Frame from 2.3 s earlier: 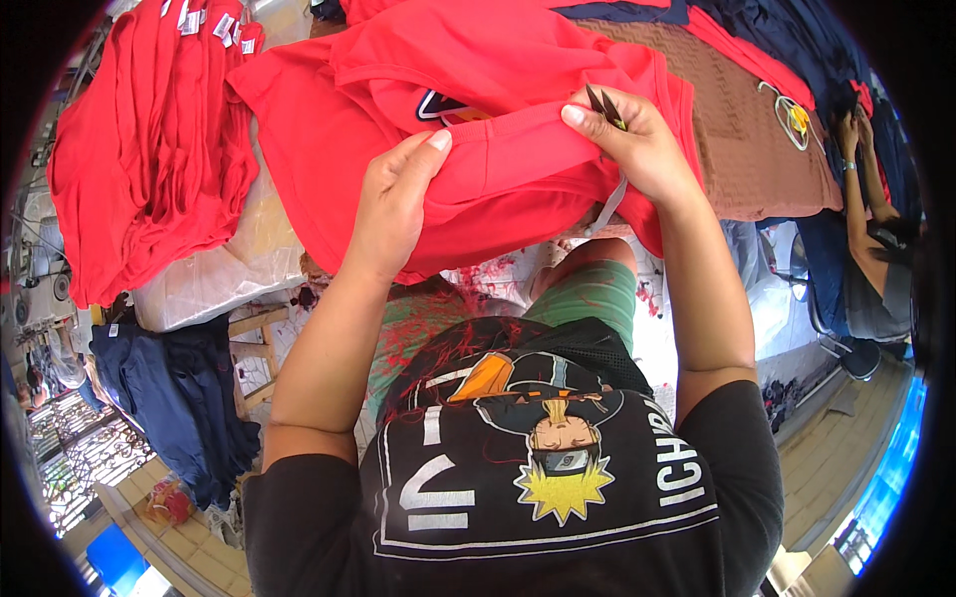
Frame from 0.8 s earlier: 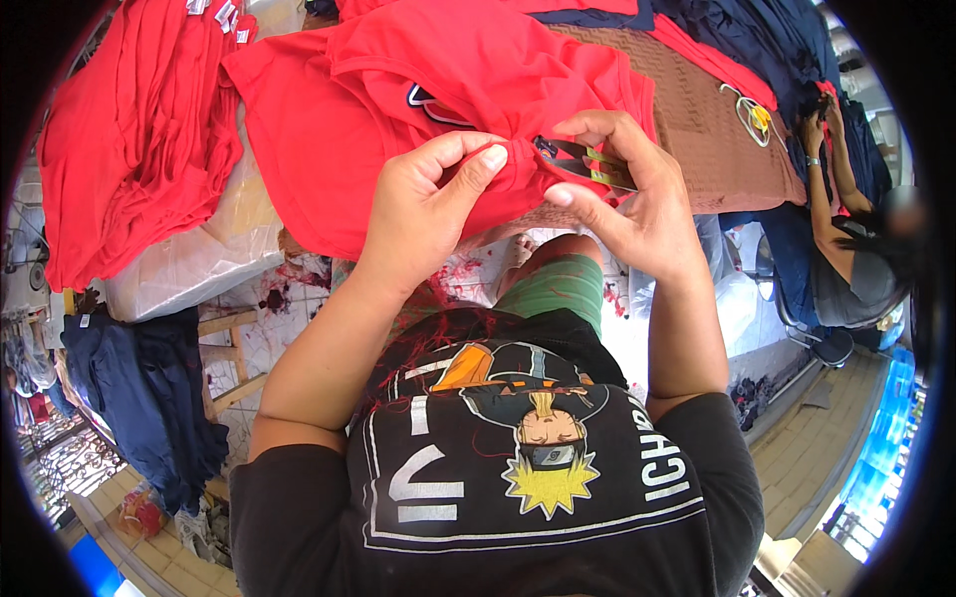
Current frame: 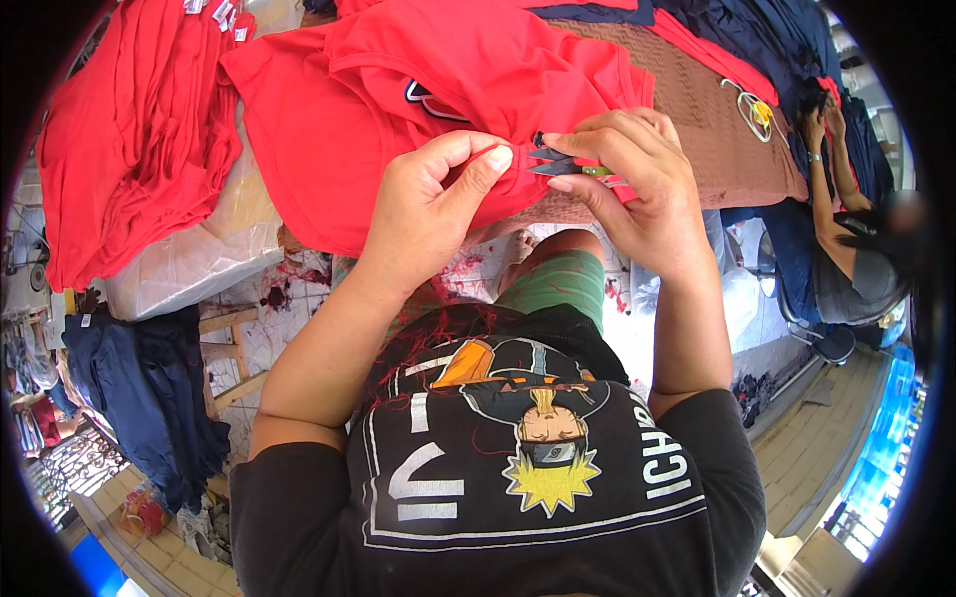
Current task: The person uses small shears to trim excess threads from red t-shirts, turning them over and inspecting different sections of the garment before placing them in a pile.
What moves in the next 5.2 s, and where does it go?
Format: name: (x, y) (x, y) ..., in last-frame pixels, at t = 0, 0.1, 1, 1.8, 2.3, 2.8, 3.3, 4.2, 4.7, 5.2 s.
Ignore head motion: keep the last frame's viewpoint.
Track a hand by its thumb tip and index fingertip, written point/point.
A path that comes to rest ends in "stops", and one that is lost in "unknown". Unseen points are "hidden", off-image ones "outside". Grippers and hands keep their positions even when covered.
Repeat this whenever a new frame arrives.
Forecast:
red t-shirt: (441, 112) (441, 113) (426, 97) (474, 126) (485, 111) (472, 141) (481, 129) (478, 130) (471, 126) (469, 141)
yellow-green thread snips with white strap: (575, 166) (571, 167) (559, 151) (751, 117) (541, 157) (563, 221) (550, 185) (567, 173) (547, 175) (584, 178)
left hand: (505, 156)/(510, 155) (506, 157)/(511, 157) (465, 124)/(492, 122) (364, 80)/(374, 75) (492, 151)/(496, 131) (457, 257)/(450, 246) (495, 175)/(498, 156) (503, 163)/(503, 157) (500, 159)/(501, 159) (444, 240)/(434, 234)
right hand: (560, 186)/(557, 144) (555, 186)/(551, 143) (529, 150)/(520, 126) (730, 96)/(731, 80) (514, 163)/(528, 152) (535, 221)/(537, 213) (549, 190)/(530, 161) (550, 180)/(552, 164) (539, 183)/(542, 167) (552, 188)/(558, 169)

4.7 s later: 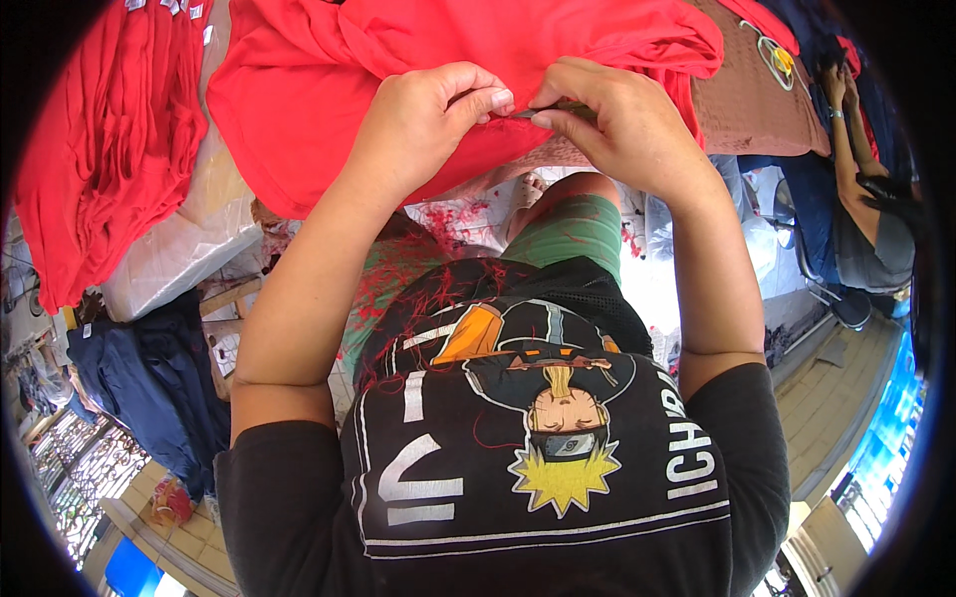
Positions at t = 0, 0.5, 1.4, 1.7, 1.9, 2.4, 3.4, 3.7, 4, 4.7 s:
red t-shirt: (456, 60) (452, 76) (461, 59) (458, 60) (456, 53) (454, 52) (444, 73) stops
yellow-green thread snips with white strap: (553, 112) (597, 115) (586, 128) (581, 117) (588, 109) (564, 118) (535, 88) (537, 110) (531, 119) (511, 142)
left hand: (495, 96)/(497, 96) (430, 197)/(418, 190) (527, 121)/(530, 109) (519, 112)/(522, 101) (514, 97)/(511, 96) (509, 92)/(508, 92) (416, 102)/(417, 81) (417, 168)/(412, 156) (435, 165)/(435, 137) (441, 174)/(448, 159)
right hand: (543, 122)/(547, 103) (559, 127)/(566, 105) (560, 134)/(554, 124) (563, 124)/(565, 96) (569, 121)/(575, 92) (558, 127)/(558, 108) (514, 97)/(518, 74) (517, 121)/(519, 96) (517, 133)/(516, 100) (506, 151)/(498, 126)

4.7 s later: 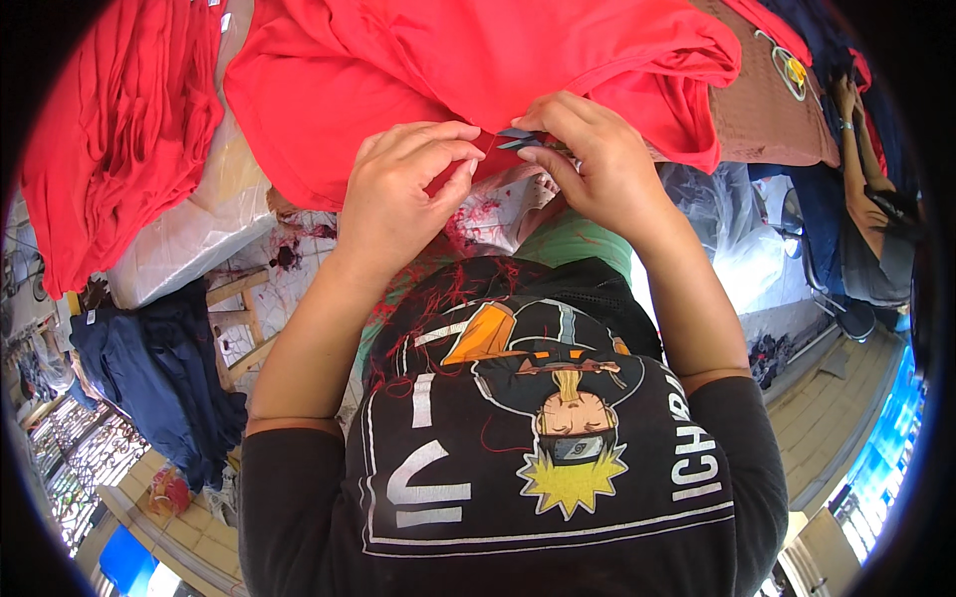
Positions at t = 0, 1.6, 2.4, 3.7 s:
red t-shirt: (471, 75) (498, 49) (460, 67) (480, 57)
yellow-green thread snips with white strap: (535, 140) (764, 186) (643, 103) (683, 123)
left hand: (463, 169)/(471, 154) (338, 60)/(332, 12) (345, 213)/(354, 191) (326, 104)/(300, 82)
right hand: (530, 149)/(523, 124) (734, 216)/(726, 183) (610, 92)/(614, 85) (654, 117)/(673, 120)

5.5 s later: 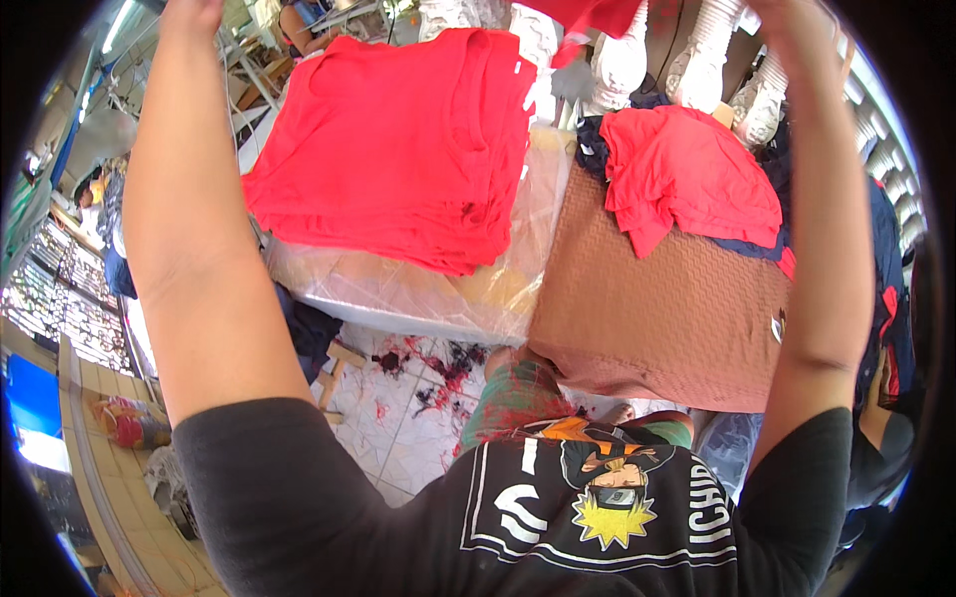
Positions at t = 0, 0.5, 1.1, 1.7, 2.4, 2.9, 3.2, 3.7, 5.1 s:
red t-shirt: (583, 18) (412, 128) stops
red t-shirt: (687, 172) (687, 172) (687, 172) (694, 174) (689, 219) (718, 231) (735, 250) (710, 220) (693, 248)
left hand: outside (457, 383)/(504, 363) (803, 469)/(834, 458) (604, 117)/(595, 120) (687, 387)/(686, 377) (711, 246)/(711, 266) (662, 266)/(700, 296) (679, 190)/(685, 180) (667, 333)/(667, 294)

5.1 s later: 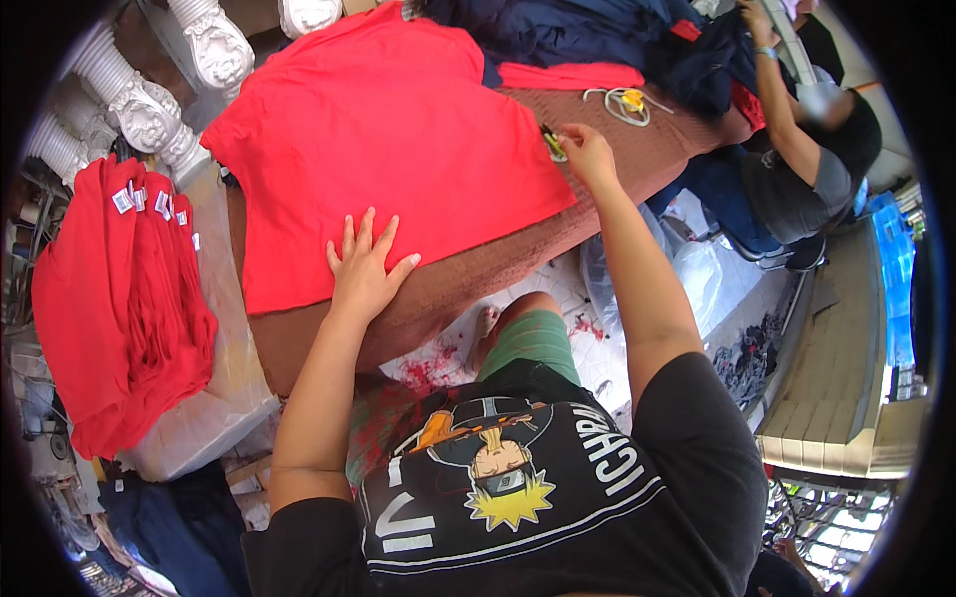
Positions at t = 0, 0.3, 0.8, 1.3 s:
red t-shirt: (381, 157) (396, 164) (414, 205) (387, 188)
yellow-green thread snips with white strap: (554, 143) (544, 146) (582, 197) (571, 187)
left hand: (416, 258)/(391, 220) (428, 265)/(422, 244) (457, 297)/(454, 286) (313, 230)/(307, 225)
right hand: (553, 139)/(560, 129) (545, 136)/(548, 128) (553, 204)/(556, 183) (566, 193)/(566, 174)

